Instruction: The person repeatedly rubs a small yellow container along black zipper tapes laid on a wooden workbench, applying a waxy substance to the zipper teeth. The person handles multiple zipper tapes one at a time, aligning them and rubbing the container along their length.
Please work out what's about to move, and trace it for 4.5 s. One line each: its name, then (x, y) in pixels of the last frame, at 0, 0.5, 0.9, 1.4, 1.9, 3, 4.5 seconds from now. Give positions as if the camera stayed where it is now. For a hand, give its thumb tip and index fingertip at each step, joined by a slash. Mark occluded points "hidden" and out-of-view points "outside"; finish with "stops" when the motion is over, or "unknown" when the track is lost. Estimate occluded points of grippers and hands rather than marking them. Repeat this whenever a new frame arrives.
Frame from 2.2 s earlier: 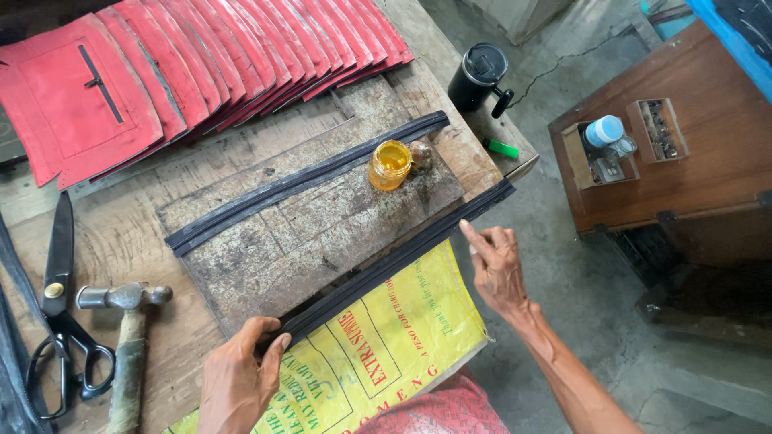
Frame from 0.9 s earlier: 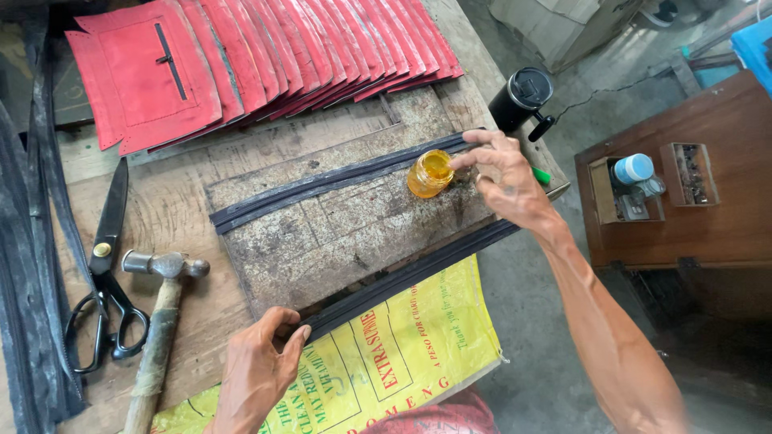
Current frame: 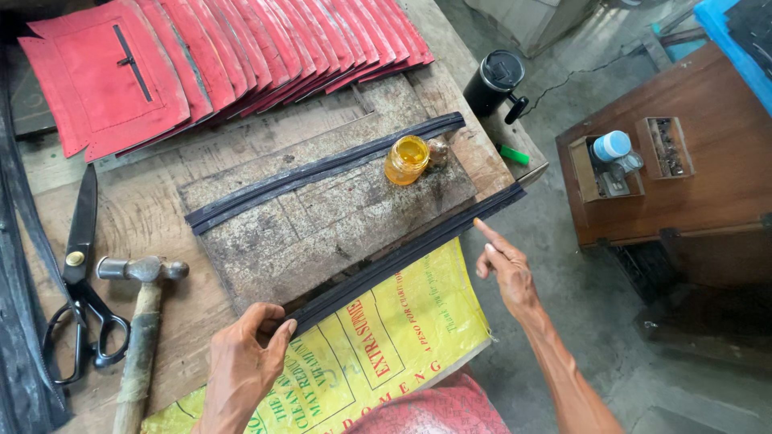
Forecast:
right hand: (490, 247)/(480, 223) (472, 258)/(463, 231) (470, 259)/(464, 230) (443, 280)/(425, 251) (445, 276)/(430, 248) (447, 162)/(417, 154) (427, 315)/(413, 258)

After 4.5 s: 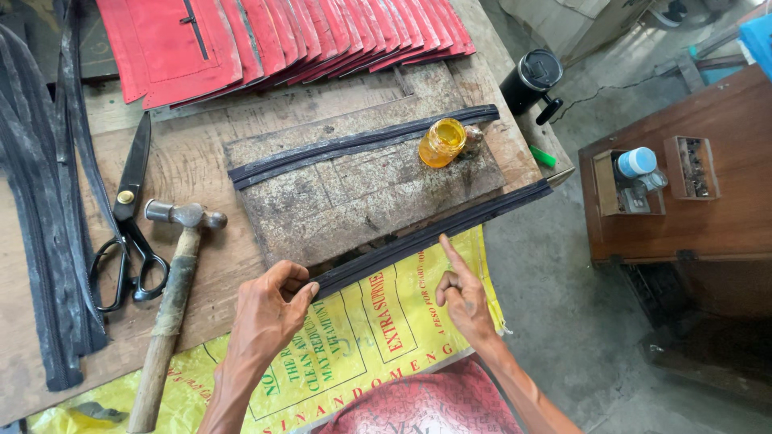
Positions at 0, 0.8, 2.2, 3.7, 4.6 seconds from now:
left hand: (314, 285)/(304, 280) (306, 287)/(297, 281) (300, 288)/(293, 282) stops
right hand: (449, 294)/(442, 238) (423, 291)/(402, 256) (473, 147)/(461, 140) (375, 329)/(381, 267) (359, 339)/(348, 282)

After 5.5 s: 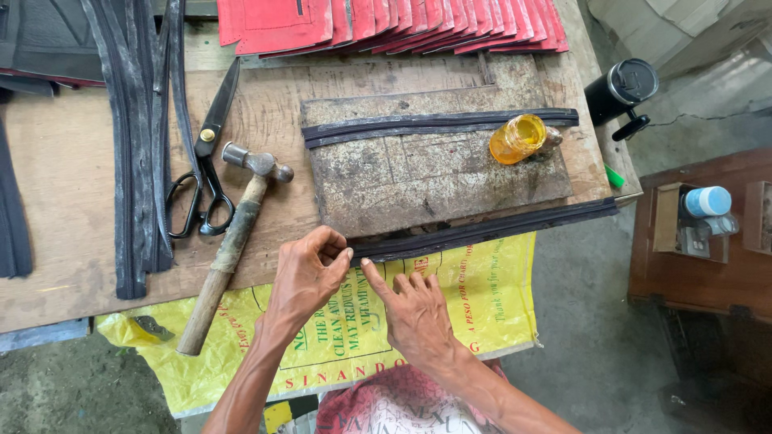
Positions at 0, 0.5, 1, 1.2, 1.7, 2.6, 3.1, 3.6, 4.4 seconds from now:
right hand: (397, 308)/(368, 260) (511, 200)/(492, 185) (565, 149)/(537, 142) (562, 144)/(536, 141) (420, 315)/(424, 255) (393, 321)/(381, 258) (446, 300)/(436, 260) (473, 301)/(479, 243) (473, 292)/(473, 243)

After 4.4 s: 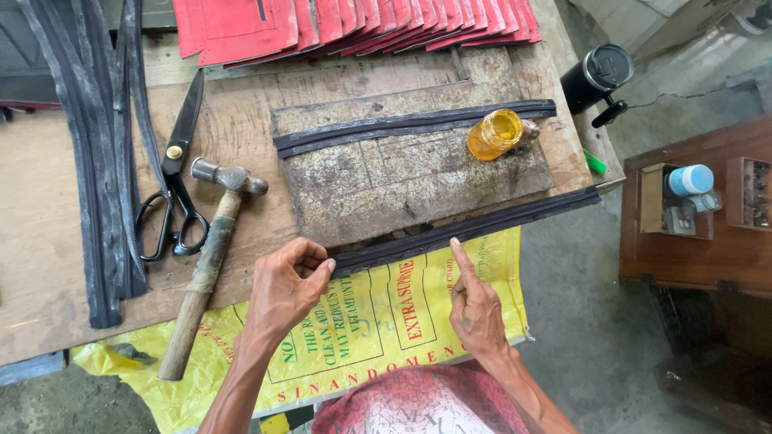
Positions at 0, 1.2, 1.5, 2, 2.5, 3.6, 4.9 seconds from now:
right hand: (459, 291)/(455, 242) (406, 308)/(371, 273) (530, 175)/(508, 157) (535, 148)/(505, 136) (617, 130)/(594, 132) (537, 252)/(533, 224) (602, 232)/(602, 205)

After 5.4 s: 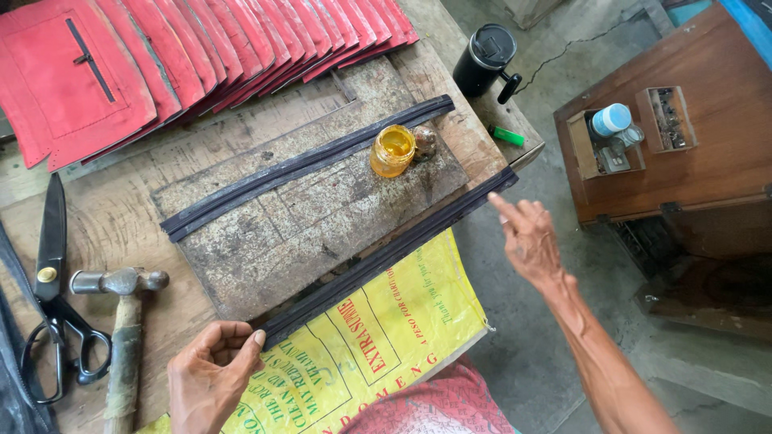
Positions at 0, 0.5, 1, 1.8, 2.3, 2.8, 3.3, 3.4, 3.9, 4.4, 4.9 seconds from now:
black zipper tape: (390, 253) (390, 253) (389, 254) (388, 256) (402, 242) (305, 130) (274, 134) (272, 140) stops
black zipper tape: (306, 163) (306, 163) (306, 163) (306, 163) (306, 163) (306, 163) (306, 163) (306, 163) (306, 163) (323, 155) (322, 154)
small yellow jar: (392, 151) (392, 151) (392, 151) (392, 151) (392, 151) (392, 151) (392, 152) (399, 156) (420, 173) stops
left hand: (259, 335)/(252, 332) (259, 336)/(251, 333) (258, 336)/(250, 333) (256, 336)/(249, 334) (249, 351)/(246, 344) (113, 210)/(111, 204) (144, 197)/(124, 191) (158, 200)/(136, 191) (142, 234)/(129, 230) (160, 231)/(144, 223) (174, 225)/(165, 219)
right hand: (502, 218)/(489, 196) (485, 234)/(471, 214) (495, 232)/(476, 221) (511, 176)/(524, 147) (541, 164)/(568, 117) (457, 51)/(465, 19) (389, 179)/(385, 84) (389, 183)/(385, 81) (461, 100)/(476, 65) (454, 109)/(468, 73) (455, 116)/(473, 73)

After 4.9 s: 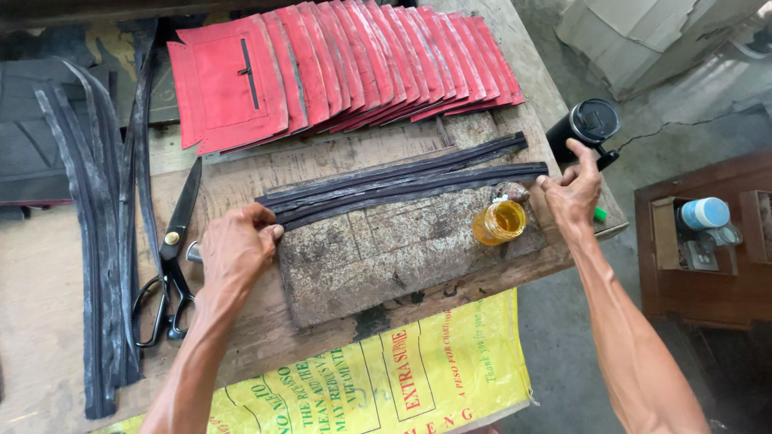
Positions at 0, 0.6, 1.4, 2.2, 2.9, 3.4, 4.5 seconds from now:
black zipper tape: (392, 174) (392, 174) (392, 174) (400, 192) (396, 201) (387, 220) (387, 220)
black zipper tape: (411, 189) (404, 198) (399, 206) (406, 226) stops
small brownish metal lump: (513, 193) (530, 219) (529, 226) stops
left hand: (280, 227)/(273, 221) (275, 253)/(268, 245) (276, 262)/(268, 249) (269, 231)/(257, 218) (264, 237)/(256, 230) (198, 268)/(188, 263) unknown
right hand: (544, 176)/(571, 140) (544, 228)/(559, 159) (529, 176)/(536, 127) (538, 184)/(550, 140) (517, 194)/(530, 149) (505, 206)/(512, 172) (430, 263)/(434, 226)

